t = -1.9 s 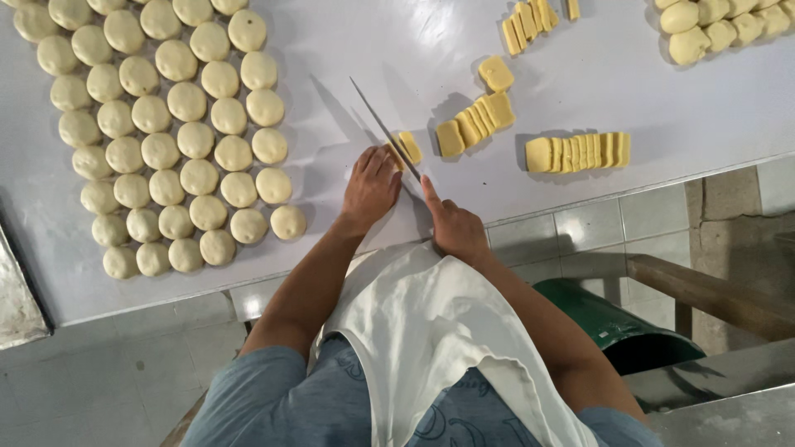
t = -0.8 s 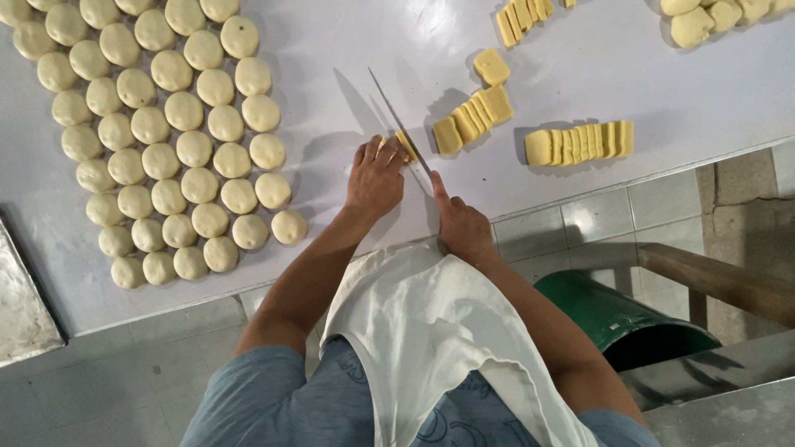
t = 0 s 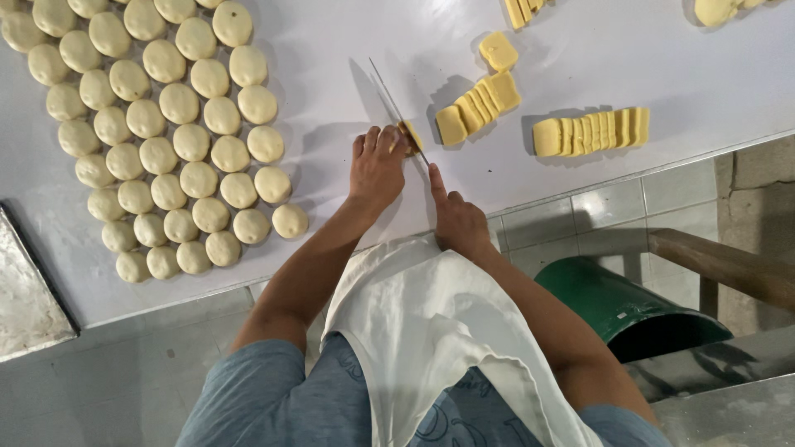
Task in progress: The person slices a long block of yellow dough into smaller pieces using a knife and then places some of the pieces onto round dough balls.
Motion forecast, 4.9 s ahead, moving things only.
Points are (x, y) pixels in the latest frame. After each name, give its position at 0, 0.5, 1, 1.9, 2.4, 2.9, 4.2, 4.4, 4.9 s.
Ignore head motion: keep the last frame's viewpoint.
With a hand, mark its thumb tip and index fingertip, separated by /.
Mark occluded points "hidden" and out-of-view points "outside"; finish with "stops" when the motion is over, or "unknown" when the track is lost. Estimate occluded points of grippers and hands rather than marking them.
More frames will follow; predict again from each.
long kitchen knife with black handle: (411, 134) (407, 144) (483, 132) (609, 93) (504, 196) (434, 265) (672, 89) (672, 94) (466, 131)
yellow dough slice: (407, 138) (402, 141) (391, 149) (432, 42) hidden hidden hidden hidden hidden
yellow dough slice: (450, 125) (450, 125) (450, 125) (450, 125) (450, 125) (450, 125) (400, 157) (391, 158) (394, 155)
left hand: (394, 155)/(396, 134) (399, 135)/(386, 140) (394, 138)/(389, 135) (430, 36)/(407, 32) (437, 231)/(435, 234) (408, 217)/(405, 217) (413, 174)/(386, 128) (408, 176)/(375, 131) (403, 173)/(381, 143)
right hand: (447, 219)/(438, 165) (439, 207)/(437, 166) (482, 192)/(498, 152) (597, 166)/(626, 126) unknown

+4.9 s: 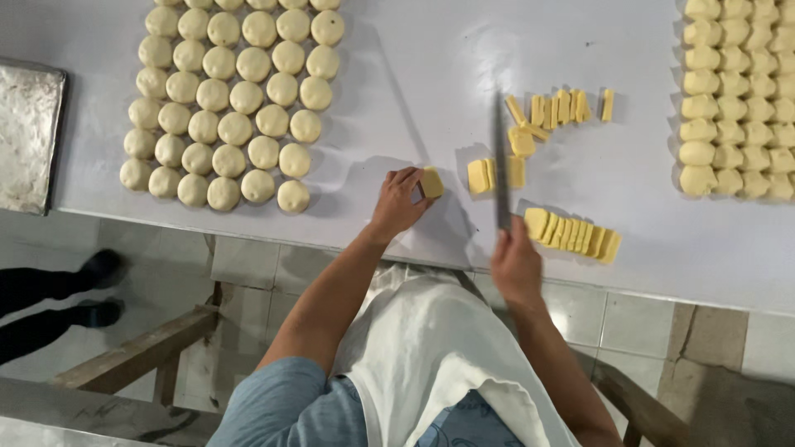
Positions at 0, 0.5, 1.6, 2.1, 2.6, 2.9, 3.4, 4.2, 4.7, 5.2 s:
long kitchen knife with black handle: (502, 186) (433, 173) (427, 168) (420, 163) (417, 167) (428, 181) (448, 203) (452, 184) (440, 190) (441, 192)
yellow dough slice: (430, 184) (433, 177) (418, 172) (427, 166) (420, 167) (427, 172) (441, 202) (439, 189) (440, 195) (434, 194)
left hand: (430, 202)/(422, 170) (432, 199)/(425, 168) (426, 198)/(419, 162) (424, 195)/(415, 162) (419, 196)/(412, 164) (425, 196)/(418, 174) (437, 179)/(439, 176) (432, 184)/(410, 182) (432, 187)/(409, 180) (428, 189)/(411, 185)
right hand: (502, 233)/(512, 215) (452, 234)/(454, 197) (450, 233)/(449, 193) (449, 236)/(445, 195) (446, 238)/(440, 197) (446, 226)/(443, 199) (454, 229)/(458, 201) (466, 246)/(471, 207) (461, 252)/(459, 212) (461, 250)/(460, 209)

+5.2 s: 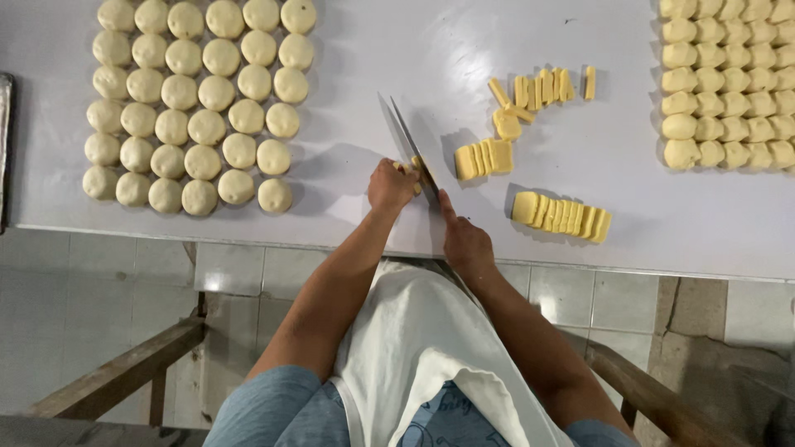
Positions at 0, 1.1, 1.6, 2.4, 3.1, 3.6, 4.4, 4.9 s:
long kitchen knife with black handle: (427, 175) (653, 218) (671, 216) (657, 251) (588, 217) (446, 175) (428, 184) (425, 182)
yellow dough slice: (416, 173) (447, 164) (448, 172) (542, 90) hidden hidden hidden hidden
yellow dough slice: (507, 123) (507, 123) (507, 123) (507, 123) (502, 133) (433, 182) stops
left hand: (415, 174)/(398, 171) (448, 158)/(433, 157) (447, 190)/(439, 167) (553, 94)/(537, 89) (506, 153)/(487, 104) (434, 203)/(421, 165) (424, 202)/(416, 171) (426, 203)/(416, 171)
right hand: (453, 233)/(448, 191) (607, 256)/(649, 239) (626, 252)/(665, 238) (610, 286)/(646, 277) (559, 270)/(592, 249) (463, 244)/(469, 205) (453, 249)/(451, 210) (454, 250)/(451, 210)

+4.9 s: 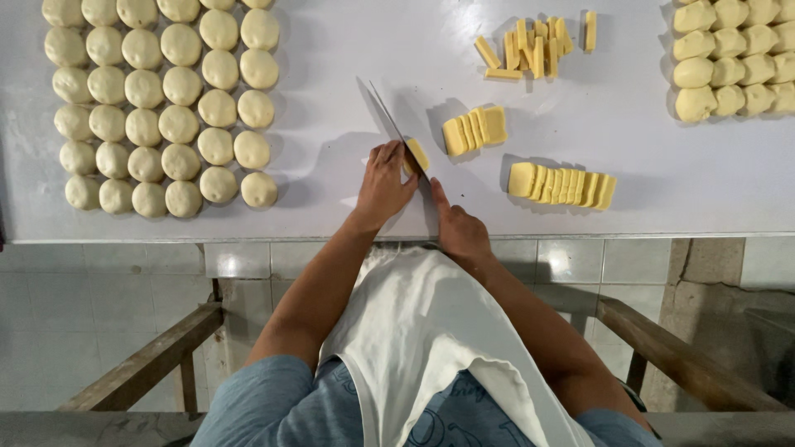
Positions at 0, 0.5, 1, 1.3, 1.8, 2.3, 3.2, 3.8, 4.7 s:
long kitchen knife with black handle: (411, 154) (414, 153) (409, 152) (410, 153) (415, 152) (410, 151) (421, 146) (425, 154) (593, 146)
yellow dough slice: (415, 156) (414, 156) (416, 151) (416, 151) (416, 149) (414, 150) (420, 151) (413, 151) (427, 133)
left hand: (413, 177)/(401, 143) (413, 178)/(396, 142) (410, 170)/(397, 142) (409, 171)/(397, 143) (407, 172)/(398, 140) (394, 168)/(409, 138) (421, 168)/(409, 137) (412, 158)/(398, 152) (438, 140)/(424, 137)
right hand: (446, 223)/(440, 181) (442, 216)/(441, 177) (444, 220)/(436, 176) (444, 218)/(434, 176) (444, 216)/(441, 174) (445, 215)/(439, 177) (454, 212)/(447, 171) (445, 206)/(449, 170) (566, 199)/(603, 168)

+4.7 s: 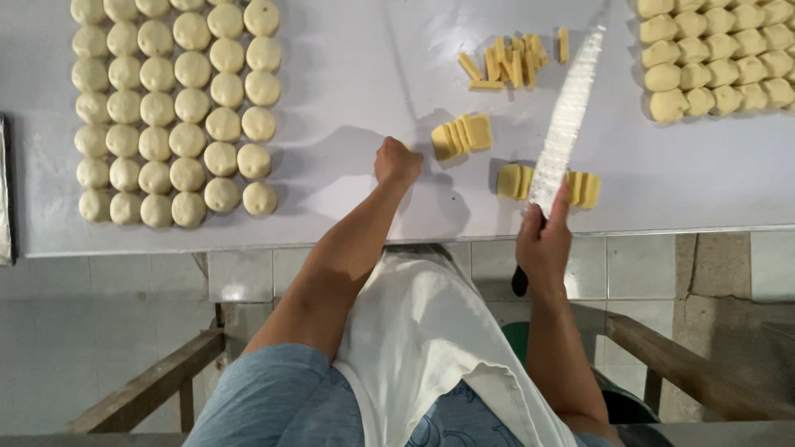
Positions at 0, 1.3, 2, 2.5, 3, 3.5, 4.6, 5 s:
long kitchen knife with black handle: (555, 155) (528, 180) (413, 161) (410, 161) (410, 163) (405, 165) (428, 163) (422, 157)
yellow dough slice: (441, 143) (432, 150) (412, 160) stops
left hand: (415, 157)/(402, 154) (434, 172)/(428, 129) (410, 180)/(399, 149) (409, 179)/(397, 146) (405, 182)/(392, 146) (403, 181)/(389, 151) (387, 157)/(385, 162) (410, 153)/(386, 155)
right hand: (534, 207)/(567, 177) (516, 231)/(539, 202) (440, 222)/(436, 184) (442, 226)/(436, 183) (437, 220)/(435, 185) (436, 226)/(428, 186) (440, 218)/(450, 181) (449, 221)/(447, 180)

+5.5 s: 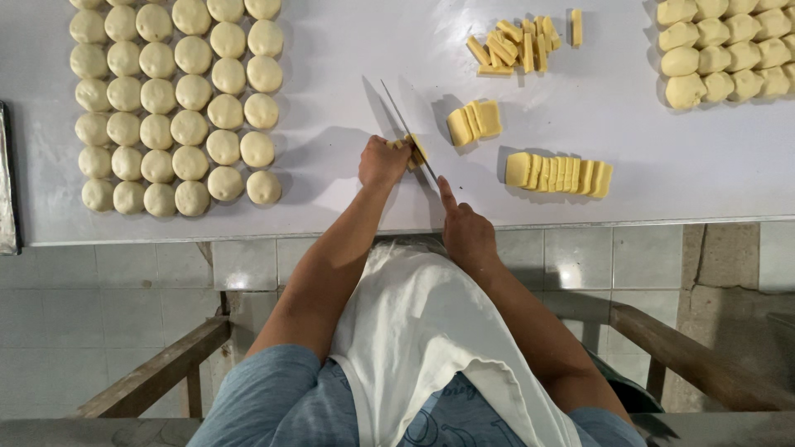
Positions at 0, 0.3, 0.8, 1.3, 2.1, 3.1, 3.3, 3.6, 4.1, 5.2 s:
long kitchen knife with black handle: (421, 154) (420, 157) (434, 161) (495, 160) (564, 194) (422, 164) (422, 164) (421, 163) (418, 168) (412, 167)
yellow dough slice: (411, 151) (411, 152) (400, 153) (427, 137) hidden hidden hidden hidden hidden hidden
yellow dough slice: (458, 127) (458, 127) (458, 127) (458, 127) (458, 127) (419, 155) (419, 154) (419, 156) (416, 159) (417, 152)
left hand: (413, 148)/(387, 149) (409, 146)/(397, 155) (387, 139)/(389, 144) (429, 145)/(417, 138) (485, 91)/(464, 78) (417, 175)/(405, 142) (416, 176)/(405, 143) (415, 176)/(404, 143) (414, 177)/(402, 143) (407, 175)/(395, 147)
right hand: (451, 220)/(446, 178) (452, 219)/(448, 174) (450, 210)/(458, 173) (491, 208)/(513, 175) (545, 238)/(573, 212) (452, 225)/(447, 187) (451, 226)/(447, 188) (449, 230)/(446, 188) (447, 228)/(445, 187) (446, 230)/(438, 188)

